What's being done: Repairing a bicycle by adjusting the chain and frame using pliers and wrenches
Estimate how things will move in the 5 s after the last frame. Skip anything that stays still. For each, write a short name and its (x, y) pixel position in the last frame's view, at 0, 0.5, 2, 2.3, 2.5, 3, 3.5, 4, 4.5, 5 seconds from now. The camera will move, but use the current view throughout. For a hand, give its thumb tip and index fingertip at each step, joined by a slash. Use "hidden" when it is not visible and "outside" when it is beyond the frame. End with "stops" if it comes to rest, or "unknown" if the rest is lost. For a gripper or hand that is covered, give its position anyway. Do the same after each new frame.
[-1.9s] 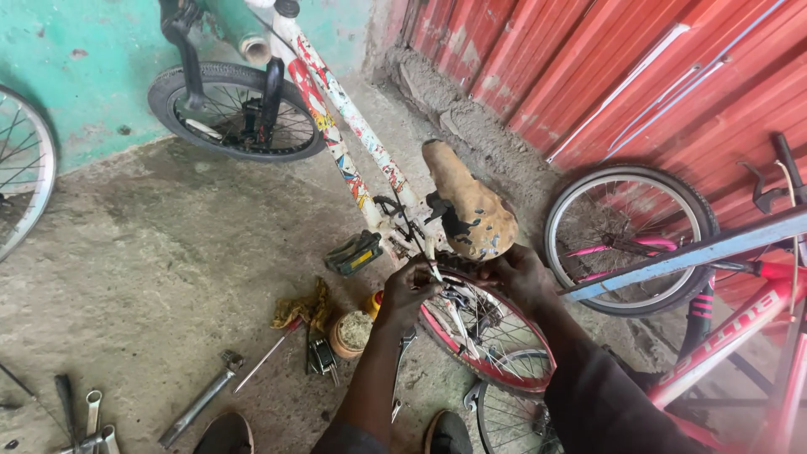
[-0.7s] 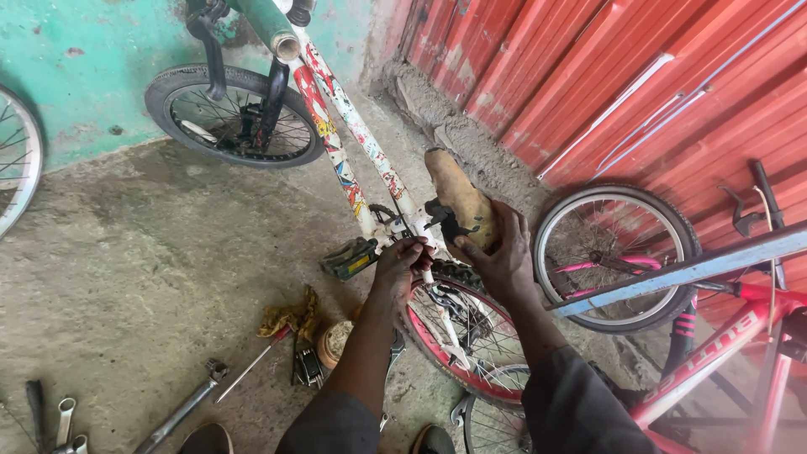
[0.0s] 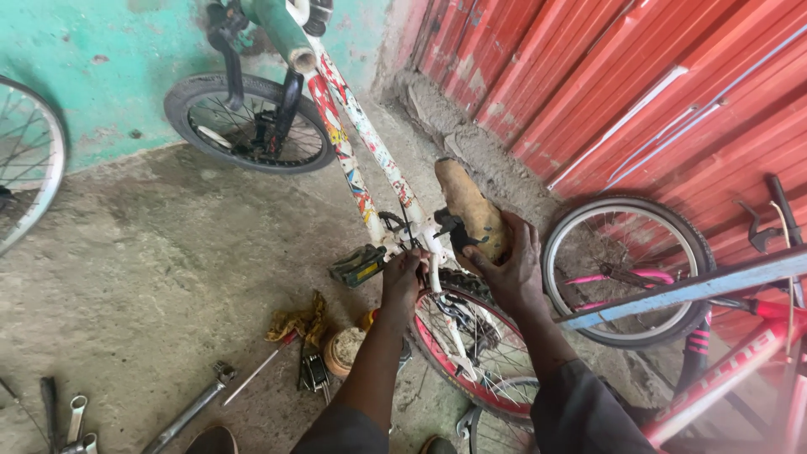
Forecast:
white child's bicycle with stickers: (403, 227) (402, 228) (386, 228) (363, 224) (346, 199) (366, 243) (371, 258) (359, 253) stops
thin black brake cable: (410, 240) hidden (279, 234) (311, 255) (378, 193) (384, 255) (402, 229) (357, 186) (275, 169) (277, 154)
left hand: (416, 250)/(426, 255) (413, 297)/(414, 308) (228, 157)/(282, 167) (295, 185)/(324, 206) (368, 205)/(386, 227) (381, 259)/(391, 285) (395, 241)/(415, 260) (354, 180)/(385, 189) (270, 161)/(293, 171) (272, 135)/(302, 149)
right hand: (462, 250)/(502, 212) (460, 247)/(502, 209) (431, 276)/(480, 231) (449, 250)/(464, 267) (428, 259)/(447, 272) (448, 285)/(468, 272) (439, 312)/(458, 300) (384, 284)/(382, 263) (341, 319)/(332, 330) (329, 282)/(315, 272)

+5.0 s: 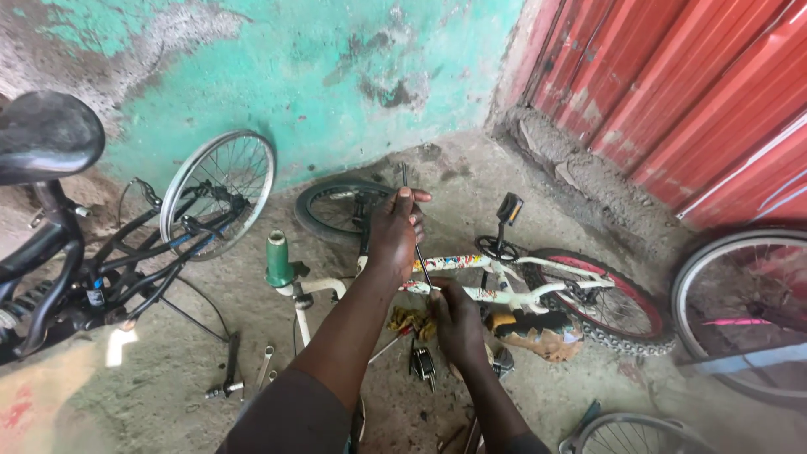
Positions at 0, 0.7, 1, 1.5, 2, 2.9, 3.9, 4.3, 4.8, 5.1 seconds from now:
thin black brake cable: (407, 202) (422, 221) (449, 218) (451, 210) (468, 223) (452, 236) (425, 216) (442, 225) (410, 226) (412, 235)
red-handled pliers: hidden outside outside (464, 428) (511, 333) (473, 260) (478, 278) (484, 286) (460, 276) (459, 278)
orange tub of grease: hidden (458, 347) (475, 352) stops
left hand: (406, 189)/(424, 198) (421, 204)/(442, 218) (447, 224)/(466, 239) (448, 211)/(471, 223) (463, 236)/(477, 238) (452, 243)/(454, 244) (421, 230)/(432, 230) (437, 236)/(451, 236) (401, 210)/(415, 209) (398, 213)/(412, 211)
right hand: (435, 296)/(425, 286) (455, 347)/(449, 351) outside outside (503, 340)/(500, 355) (470, 289)/(461, 279) (480, 293)/(474, 294) (477, 299)/(467, 296) (442, 304)/(441, 302) (440, 308)/(442, 308)

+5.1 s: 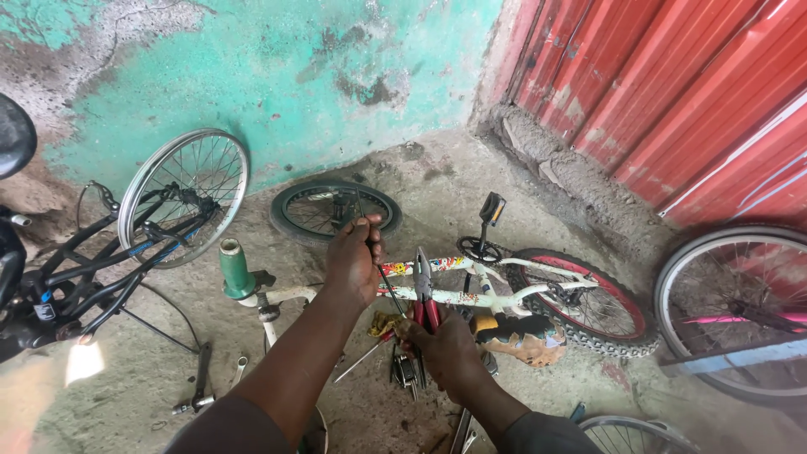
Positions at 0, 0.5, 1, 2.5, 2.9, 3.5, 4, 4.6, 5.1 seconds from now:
thin black brake cable: (375, 246) (368, 238) (346, 228) (401, 217) (374, 212) (399, 231) (440, 265) stops
red-handled pliers: (425, 293) (425, 292) (415, 333) (431, 302) (426, 316) (455, 275) stops
left hand: (360, 221)/(376, 219) (360, 217)/(374, 215) (332, 197)/(347, 196) (399, 221)/(413, 229) (375, 204)/(389, 208) (402, 233)/(417, 238) (436, 270)/(443, 281) (442, 270)/(446, 275) (432, 278)/(449, 272)
right hand: (405, 325)/(407, 325) (407, 322)/(408, 326) (417, 353)/(403, 348) (439, 305)/(411, 321) (427, 334)/(425, 354) (449, 304)/(451, 306) (452, 305)/(468, 274) (453, 301)/(466, 287) (460, 302)/(473, 274)

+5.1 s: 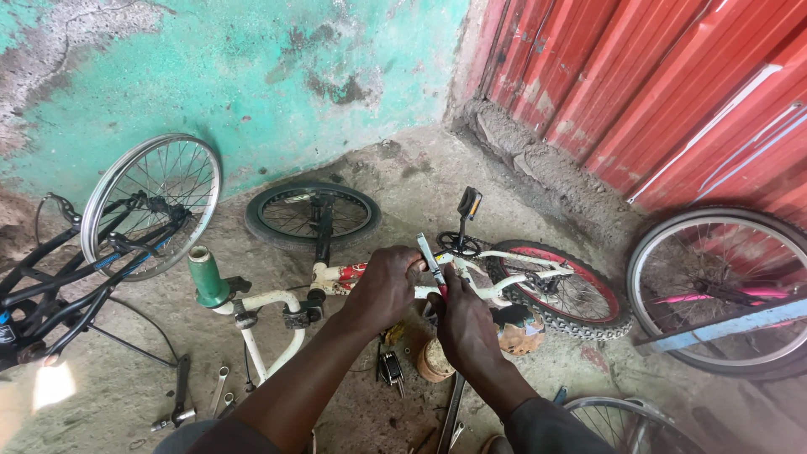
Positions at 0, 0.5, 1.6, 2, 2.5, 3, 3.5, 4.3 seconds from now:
thin black brake cable: (420, 262) (423, 261) hidden hidden hidden (428, 227) (397, 222) (403, 232)
red-handled pliers: (435, 270) (435, 270) (440, 268) (450, 267) (446, 260) (450, 257) (453, 260) (437, 269)
left hand: (408, 273)/(425, 267) (426, 261)/(421, 280) (448, 257)/(437, 272) (461, 257)/(446, 273) (460, 254)/(444, 262) (418, 234)/(428, 235) (388, 232)/(401, 230) (400, 242)/(406, 248)
right hand: (437, 296)/(449, 268) (426, 297)/(435, 283) (442, 298)/(447, 289) (453, 289)/(451, 282) (467, 290)/(472, 294) (436, 279)/(433, 279) (448, 288)/(442, 287) (441, 298)/(442, 294)

